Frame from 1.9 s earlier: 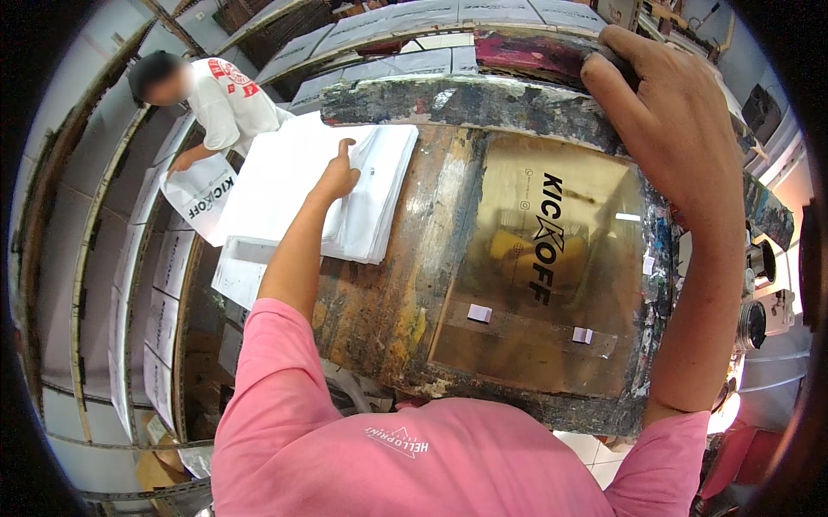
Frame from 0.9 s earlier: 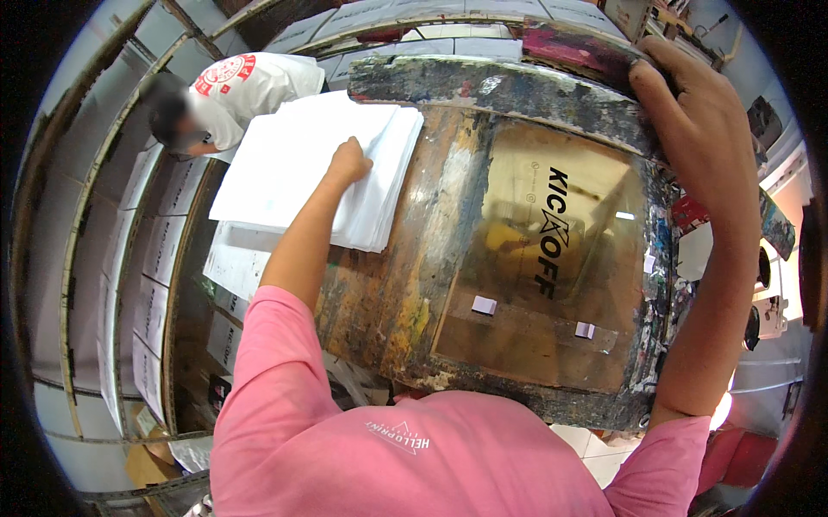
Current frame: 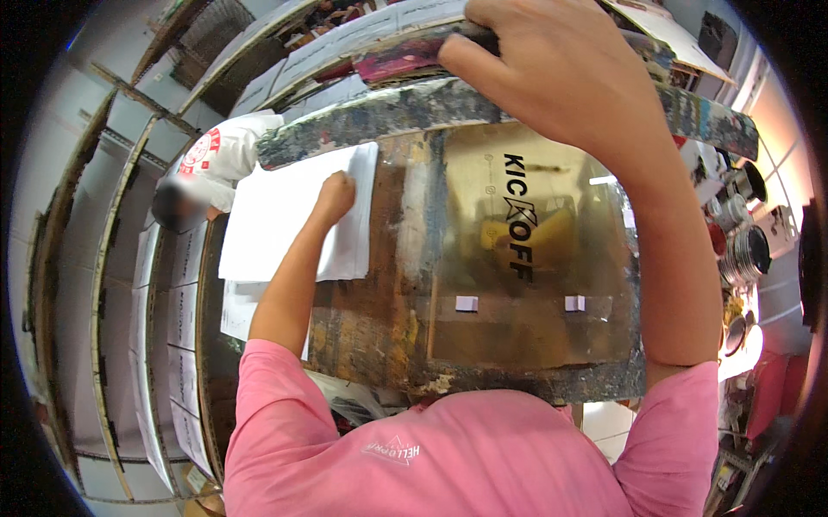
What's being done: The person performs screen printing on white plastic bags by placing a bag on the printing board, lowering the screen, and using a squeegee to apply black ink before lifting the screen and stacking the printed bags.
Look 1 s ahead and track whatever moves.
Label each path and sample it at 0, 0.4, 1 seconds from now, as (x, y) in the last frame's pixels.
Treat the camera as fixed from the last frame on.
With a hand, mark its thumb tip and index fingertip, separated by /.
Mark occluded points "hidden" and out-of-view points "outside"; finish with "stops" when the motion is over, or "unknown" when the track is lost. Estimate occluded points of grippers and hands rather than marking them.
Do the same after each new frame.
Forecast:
screen printing frame: (498, 103) (505, 107) (475, 105)
white plastic bag: (291, 217) (415, 209) (494, 221)
left hand: (352, 179)/(345, 178) (518, 184)/(491, 159) (584, 199)/(585, 179)
right hand: (466, 28)/(521, 64) (475, 32)/(541, 93) (452, 26)/(538, 74)

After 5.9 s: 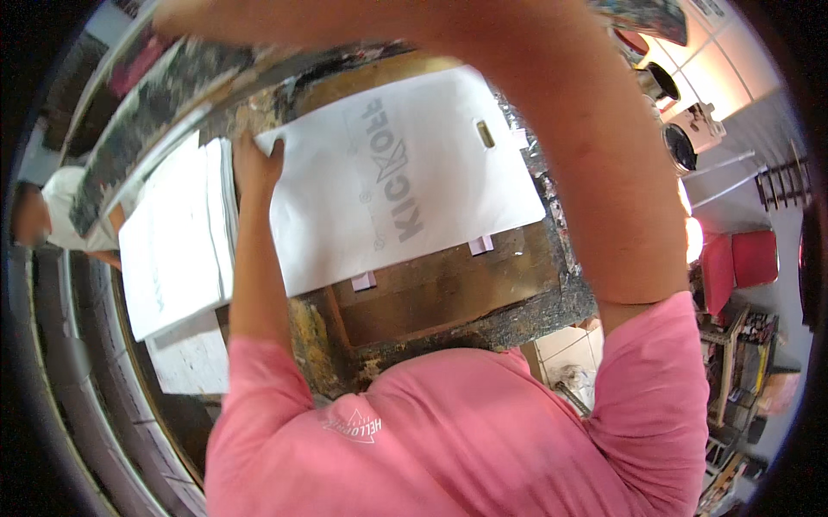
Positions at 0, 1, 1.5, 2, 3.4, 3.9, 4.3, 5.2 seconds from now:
screen printing frame: (272, 58) (398, 42) (258, 106) (262, 93) (388, 184) (388, 184) (375, 178) (197, 123)
wooden squeegee: (145, 54) (163, 90) (168, 101) hidden (355, 101) (358, 116) (410, 275) (310, 161)
white plastic bag: (401, 174) (396, 154) (368, 195) (378, 182) (271, 224) stops
left hand: (276, 146)/(249, 135) (267, 200)/(256, 206) (268, 211)/(261, 215) (280, 232)/(264, 223) (292, 374)/(331, 345) (287, 372)/(327, 337) (269, 370)/(308, 335) (355, 282)/(302, 257)
right hand: outside (206, 99)/(222, 86) (213, 87)/(242, 57) (203, 15)/outside (339, 118)/(345, 102) (342, 133)/(350, 115) (387, 290)/(396, 257) (137, 37)/(234, 15)

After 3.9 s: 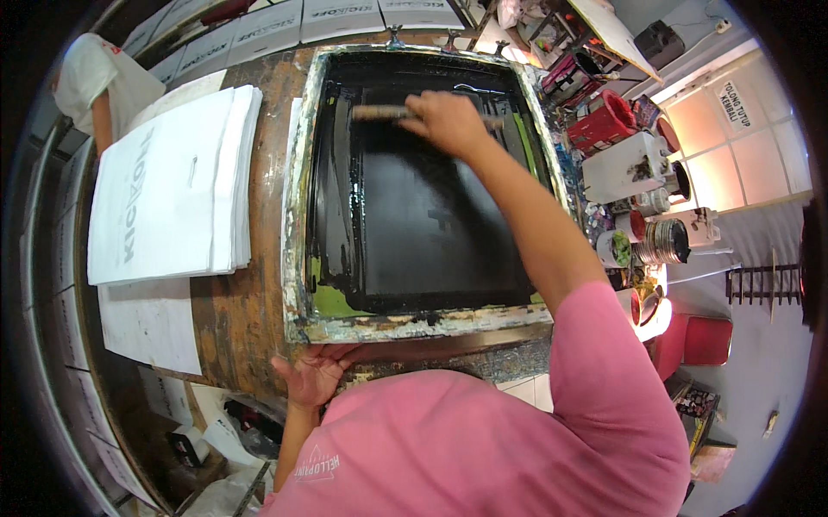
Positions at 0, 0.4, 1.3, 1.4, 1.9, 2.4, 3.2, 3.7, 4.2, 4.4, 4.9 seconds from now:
screen printing frame: (424, 194) (442, 191) (357, 43) (363, 22) (412, 55) (441, 118) (424, 180) (424, 180) (424, 180) (424, 180) (440, 137)
wooden squeegee: (424, 116) (460, 303) (477, 171) (479, 143) outside (518, 95) (432, 246) (421, 80) (428, 148) (445, 267) (473, 125)
white plastic bag: (288, 191) (288, 191) (288, 191) (419, 188) (291, 212) (164, 217) (32, 199) (32, 199) (32, 199) (32, 199) hidden
left hand: (266, 360)/(324, 335) (252, 356)/(315, 332) (376, 286)/(326, 242) (368, 252)/(329, 215) (148, 262)/(134, 236) (175, 260)/(154, 207) (274, 343)/(332, 321) (259, 353)/(321, 335) (259, 347)/(322, 333) (257, 340)/(318, 331) (351, 317)/(314, 233)
right hand: (402, 127)/(415, 112) (432, 312)/(452, 282) outside unknown

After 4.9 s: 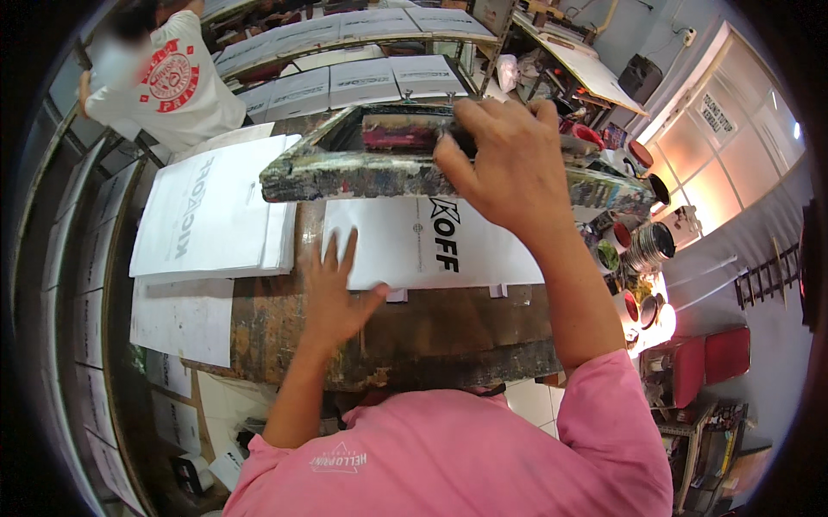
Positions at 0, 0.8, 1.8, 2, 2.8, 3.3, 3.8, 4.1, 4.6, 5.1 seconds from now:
screen printing frame: (440, 162) (444, 123) (489, 135) (483, 142) (447, 203) (435, 212) (435, 212) (435, 212) (435, 212) (429, 163)
wooden squeegee: (446, 133) (450, 94) (449, 104) (464, 112) (455, 274) (445, 307) (427, 157) (429, 136) (456, 281) (437, 113)
white plastic bag: (433, 239) (444, 220) (263, 199) (261, 207) (231, 92) (231, 92) (231, 92) (231, 92) hidden hidden
left hand: (378, 291)/(353, 234) (371, 217)/(353, 202) (180, 204)/(154, 197) (266, 223)/(247, 196) (299, 302)/(353, 301) (323, 328)/(363, 329) (312, 344)/(366, 336) (293, 348)/(349, 330) (297, 336)/(354, 323) (395, 305)/(351, 263)
right hand: (444, 140)/(472, 136) (432, 89)/(458, 91) (429, 104)/(460, 101) (434, 112)/(459, 104) (429, 289)/(435, 257) (427, 325)/(429, 302) (412, 166)/(417, 156) (408, 139)/(417, 135) (437, 283)/(451, 263) (455, 113)/(476, 102)

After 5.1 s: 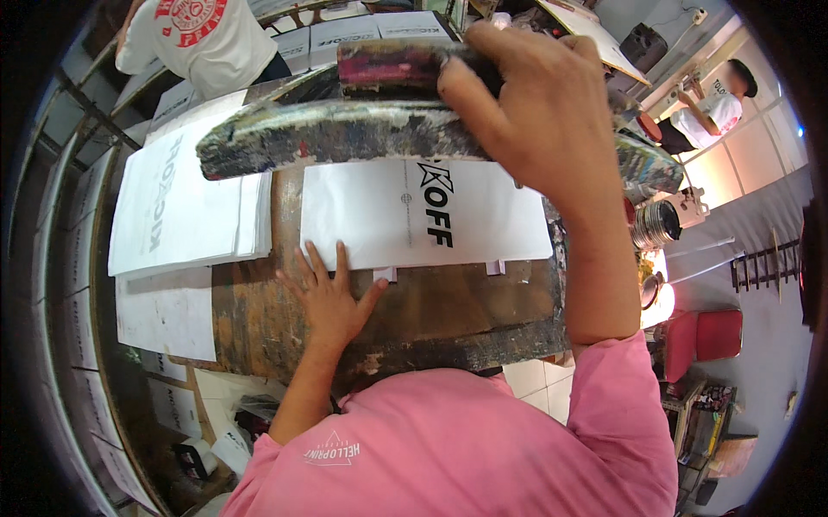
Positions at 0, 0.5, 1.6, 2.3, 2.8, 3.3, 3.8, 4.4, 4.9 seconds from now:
screen printing frame: (420, 129) (368, 20) (399, 165) (427, 182) (427, 182) (427, 182) (431, 127) (384, 28) (403, 66)
wooden squeegee: (433, 71) hidden (445, 213) (424, 157) (419, 100) (453, 272) (444, 66) (436, 24) outside
white plastic bag: (424, 213) (422, 154) (207, 173) (207, 173) (207, 173) (207, 173) (207, 173) hidden hidden
white plastic bag: hidden (304, 184) (304, 184) (304, 184) (304, 184) (304, 184) (304, 184) (424, 187) (332, 202)
left hand: (384, 285)/(334, 241) (363, 196)/(342, 173) (276, 309)/(330, 251) (290, 336)/(352, 319) (276, 336)/(335, 317) (275, 329)/(338, 310) (380, 281)/(339, 228) (377, 232)/(351, 195) (207, 225)/(190, 203)
right hand: (458, 72)/(484, 59) outside (455, 236)/(450, 179) (409, 171)/(412, 152) (396, 105)/(405, 95) (431, 290)/(445, 262) (448, 70)/(489, 72) outside outside

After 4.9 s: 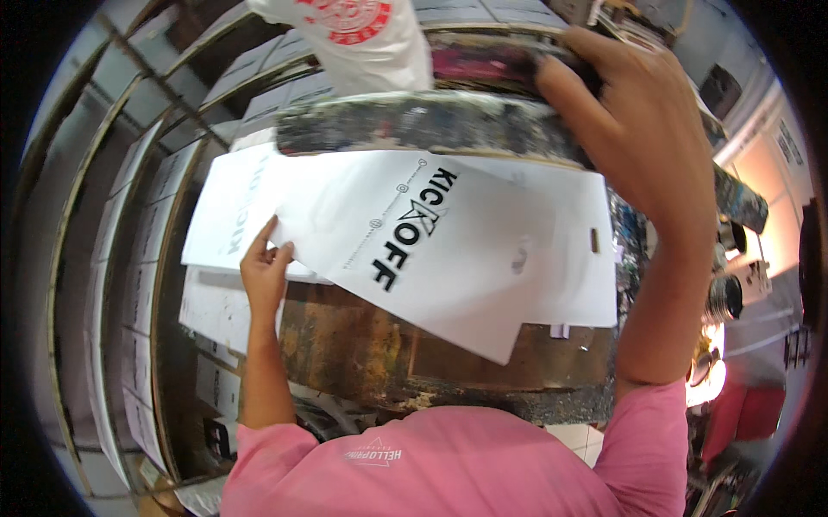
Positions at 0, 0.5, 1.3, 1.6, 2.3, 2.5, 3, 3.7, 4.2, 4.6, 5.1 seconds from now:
screen printing frame: (492, 123) (514, 125) (509, 240) (509, 240) (509, 240) (509, 240) (517, 190) (476, 90) (488, 123) (521, 133) (504, 227)
wooden squeegee: (517, 67) (540, 86) (503, 310) (506, 180) (509, 239) (520, 324) (539, 175) (536, 107) (530, 64) (552, 102) (508, 338)
white plastic bag: (414, 239) (306, 204) (290, 212) (290, 212) (290, 212) (290, 212) hidden hidden hidden hidden hidden
white plastic bag: (563, 246) (563, 246) (563, 246) (563, 246) (563, 246) (563, 246) (563, 246) (509, 225) (366, 234) (302, 213) (293, 214)
left hand: (289, 247)/(275, 222) (262, 193)/(229, 179) (359, 352)/(406, 351) (344, 361)/(401, 350) (335, 359)/(395, 355) (340, 350)/(397, 348) (431, 349)/(416, 268) (432, 264)/(416, 234) (256, 247)/(239, 217) (276, 207)/(251, 185) (364, 338)/(409, 332)
right hand: (552, 69)/(569, 45) (567, 96)/(579, 61) (489, 332)/(490, 303) (487, 190)/(498, 178) (488, 246)/(502, 231) (499, 332)/(515, 314) (547, 188)/(578, 178) (553, 46)/(590, 76) (570, 71)/(583, 56) (581, 103)/(596, 50) (505, 357)/(507, 328)

